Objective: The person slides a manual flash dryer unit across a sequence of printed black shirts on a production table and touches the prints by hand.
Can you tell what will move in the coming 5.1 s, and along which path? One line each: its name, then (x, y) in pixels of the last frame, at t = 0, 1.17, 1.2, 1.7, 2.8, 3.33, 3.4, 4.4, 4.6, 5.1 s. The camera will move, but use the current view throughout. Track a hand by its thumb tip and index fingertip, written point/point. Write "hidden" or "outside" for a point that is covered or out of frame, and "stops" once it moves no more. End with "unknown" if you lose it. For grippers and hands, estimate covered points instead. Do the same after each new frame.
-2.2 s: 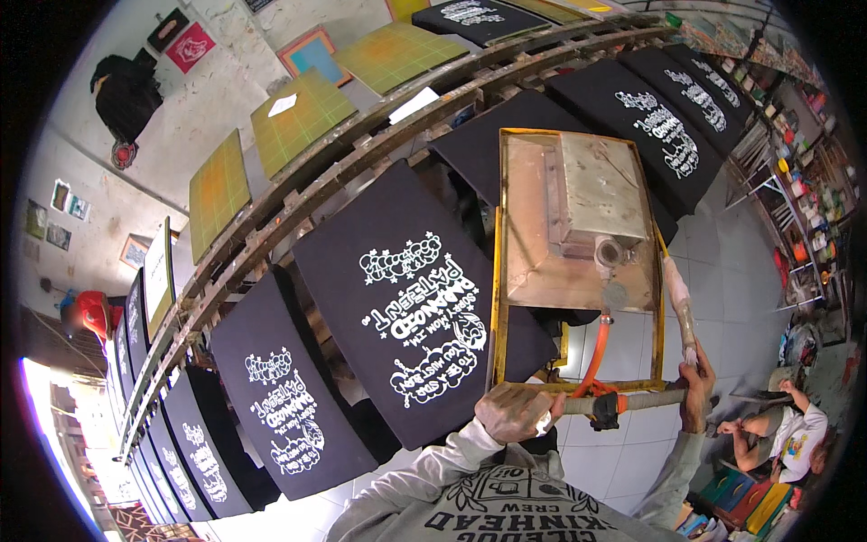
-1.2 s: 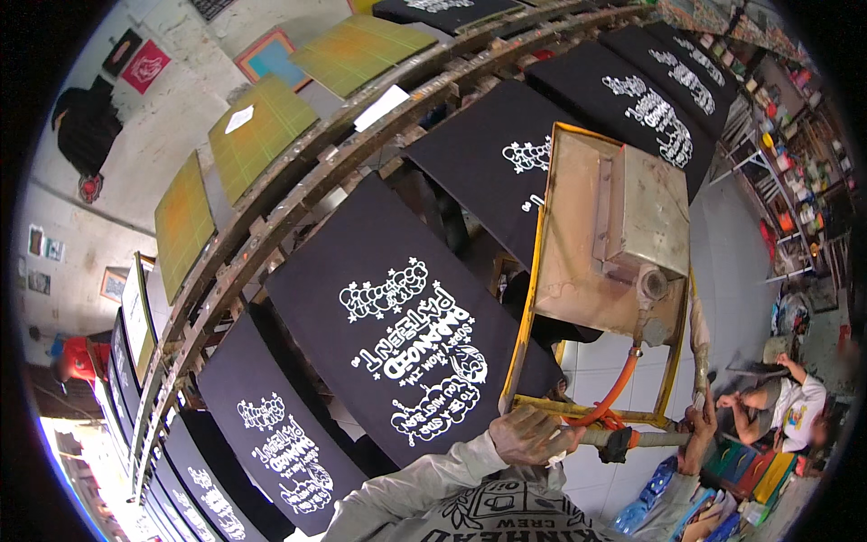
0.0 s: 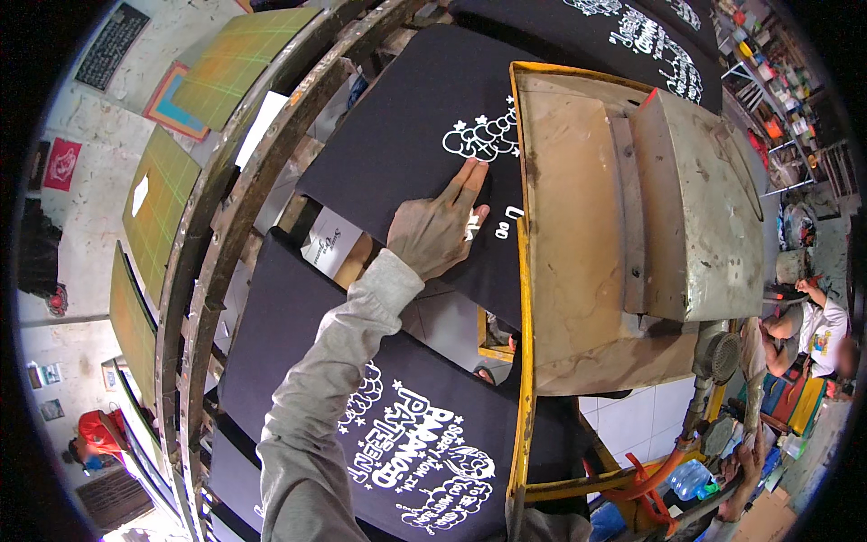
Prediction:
flash dryer with yellow frame: (637, 285) (635, 282) (634, 282) (636, 280) (632, 270) (638, 269) (640, 271) (658, 396) (638, 406) (648, 330)
crumpled white tissue: (471, 225) (461, 218) (461, 216) (461, 211) (393, 258) outside outside (549, 533) (560, 541) (645, 520)
left hand: (482, 211)/(481, 164) (468, 198)/(475, 167) (468, 198)/(476, 167) (467, 194)/(473, 166) (389, 216)/(437, 189) outside/(557, 535) outside (554, 531)/(555, 531) (559, 539)/outside (640, 514)/(619, 518)
right hand: (745, 447)/(755, 423) (751, 445)/(756, 424) (751, 444)/(757, 424) (747, 444)/(758, 424) (744, 437)/(753, 411) (738, 421)/(748, 384) (737, 420)/(749, 382) (749, 390)/(752, 356) (756, 386)/(757, 354) (776, 344)/(788, 303)

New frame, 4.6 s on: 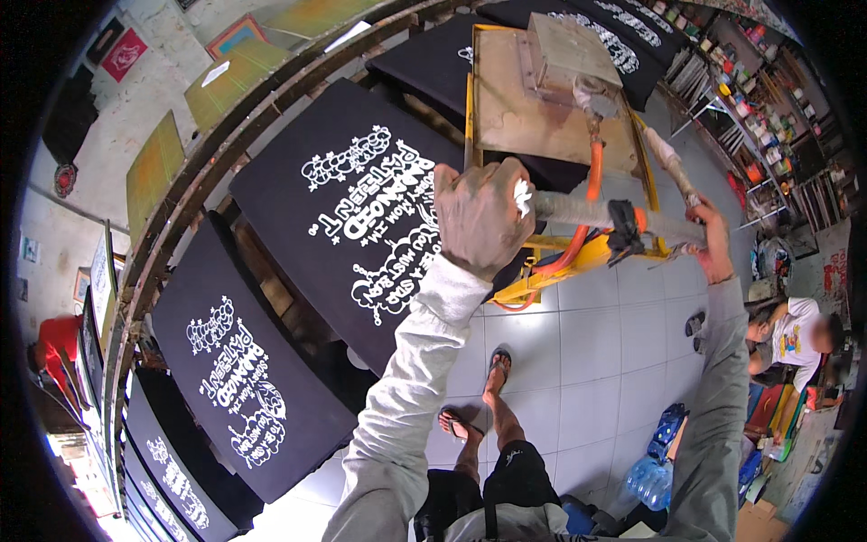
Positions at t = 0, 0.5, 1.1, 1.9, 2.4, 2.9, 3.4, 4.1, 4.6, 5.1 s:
flash dryer with yellow frame: (555, 115) (562, 110) (576, 120) (565, 125) (584, 122) (613, 147) (583, 134) (577, 126) (610, 103) (575, 69)
crumpled white tissue: (522, 198) (601, 192) (657, 214) (636, 238) (628, 243) (583, 210) hidden hidden hidden (580, 192)
left hand: (520, 191)/(521, 187) (593, 188)/(572, 180) (629, 208)/(625, 204) (621, 215)/(622, 213) (622, 214)/(621, 215) (582, 171)/(563, 177) (526, 150)/(491, 133) (511, 137)/(475, 129) (533, 161)/(509, 169) (587, 160)/(563, 174)
right hand: (694, 207)/(687, 191) (709, 200)/(710, 171) (716, 157)/(700, 141) (688, 134)/(674, 113) (674, 123)/(654, 102) (644, 89)/(646, 96) (654, 78)/(648, 83) (657, 84)/(643, 88) (664, 81)/(641, 80) (654, 95)/(632, 81)

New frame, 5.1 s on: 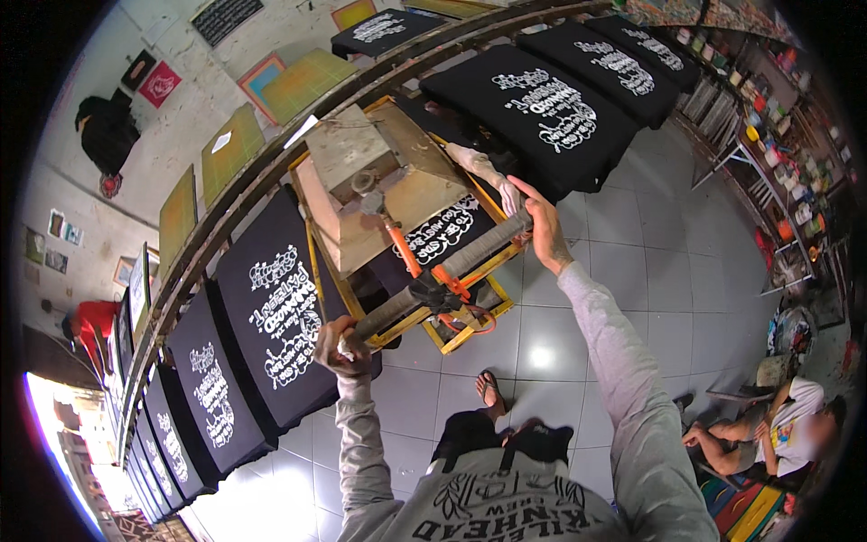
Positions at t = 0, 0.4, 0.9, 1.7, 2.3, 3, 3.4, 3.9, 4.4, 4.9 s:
flash dryer with yellow frame: (379, 217) (380, 203) (392, 215) (428, 260) (461, 280) (476, 301) (448, 313) (428, 307) (423, 292) (404, 298)
crumpled white tissue: (344, 347) (354, 323) (370, 349) (415, 406) (429, 429) (428, 441) (417, 441) (387, 429) (367, 398) (337, 378)
left hand: (347, 325)/(352, 324) (362, 309)/(364, 315) (373, 332)/(374, 347) (415, 387)/(417, 402) (434, 412)/(433, 423) (431, 426)/(428, 434) (418, 436)/(403, 432) (384, 415)/(373, 421) (368, 384)/(357, 392) (340, 365)/(332, 374)
right hand: (532, 202)/(511, 183) (503, 188)/(494, 196) (506, 221)/(495, 212) (563, 273)/(551, 263) (586, 313)/(577, 300) (602, 352)/(596, 336) (602, 397)/(597, 375) (582, 398)/(577, 379) (576, 373)/(569, 362) (546, 379)/(541, 368)

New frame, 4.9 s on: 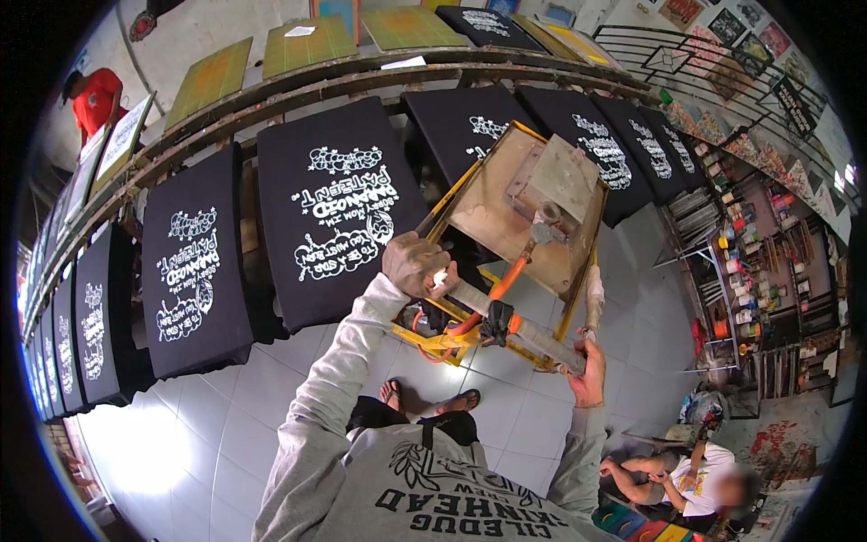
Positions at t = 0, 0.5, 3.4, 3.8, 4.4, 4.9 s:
flash dryer with yellow frame: (522, 230) (521, 229) (566, 308) (523, 328) (515, 242) (521, 227)
crumpled white tissue: (440, 278) (441, 276) hidden hidden (453, 327) (430, 331)
right hand: (587, 337)/(580, 330) (587, 336)/(580, 328) (697, 306)/(689, 299) (683, 305)/(672, 301) (591, 340)/(591, 320) (580, 304)/(571, 316)

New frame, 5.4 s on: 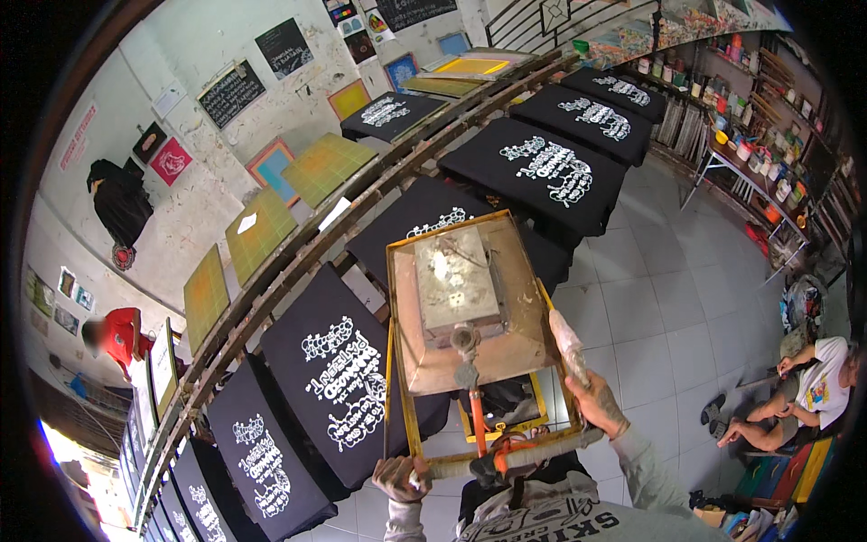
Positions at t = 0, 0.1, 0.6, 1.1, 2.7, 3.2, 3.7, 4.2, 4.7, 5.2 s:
flash dryer with yellow frame: (467, 339) (468, 336) (475, 328) (476, 328) (421, 418) (406, 394) (413, 393) (426, 412) (410, 407) (379, 391)
crumpled white tissue: (415, 478) (413, 481) (442, 476) (448, 470) outside (508, 531) (495, 514) (485, 494) (451, 473) (414, 462)
left hand: (418, 460)/(411, 476) (417, 460)/(411, 477) (443, 457)/(440, 473) (449, 452)/(445, 468) outside (485, 518)/(497, 529) (472, 502)/(485, 508) (465, 483)/(475, 493) (437, 466)/(443, 472) (404, 452)/(403, 455)
right hand: (567, 379)/(571, 388) (568, 379)/(571, 387) (580, 357)/(585, 365) (584, 353)/(588, 357) (521, 388)/(528, 380) (494, 350)/(502, 344) (474, 331)/(486, 325) (461, 322)/(479, 312) (429, 307)/(453, 298) (405, 301)/(421, 300)

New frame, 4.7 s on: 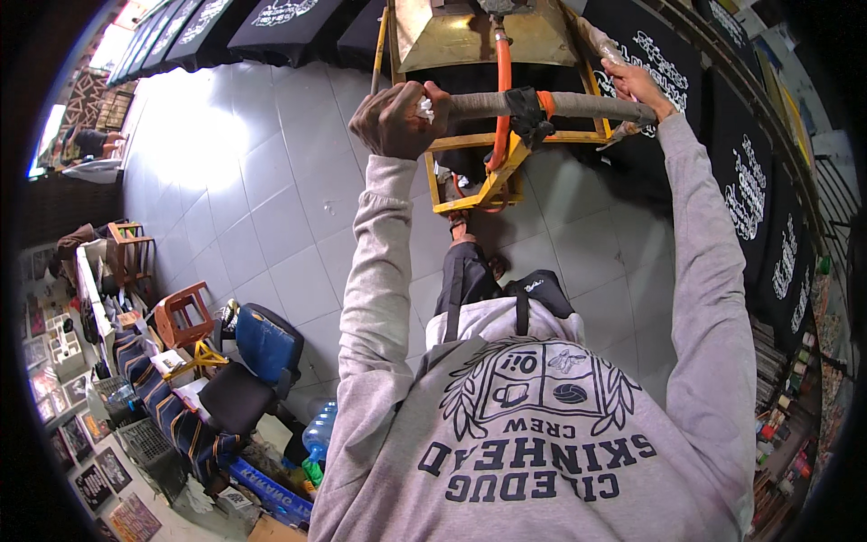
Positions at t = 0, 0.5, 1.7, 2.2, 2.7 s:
flash dryer with yellow frame: (488, 47) (485, 22) outside outside outside
crumpled white tissue: (425, 108) (420, 69) (479, 37) (486, 39) (501, 53)
left hand: (431, 85)/(423, 99) (431, 50)/(424, 54) (480, 27)/(471, 31) (485, 30)/(475, 34) (500, 46)/(492, 43)
right hand: (600, 57)/(620, 80) (587, 38)/(594, 56) (606, 21)/(607, 33) (617, 11)/(632, 14) (596, 24)/(606, 26)

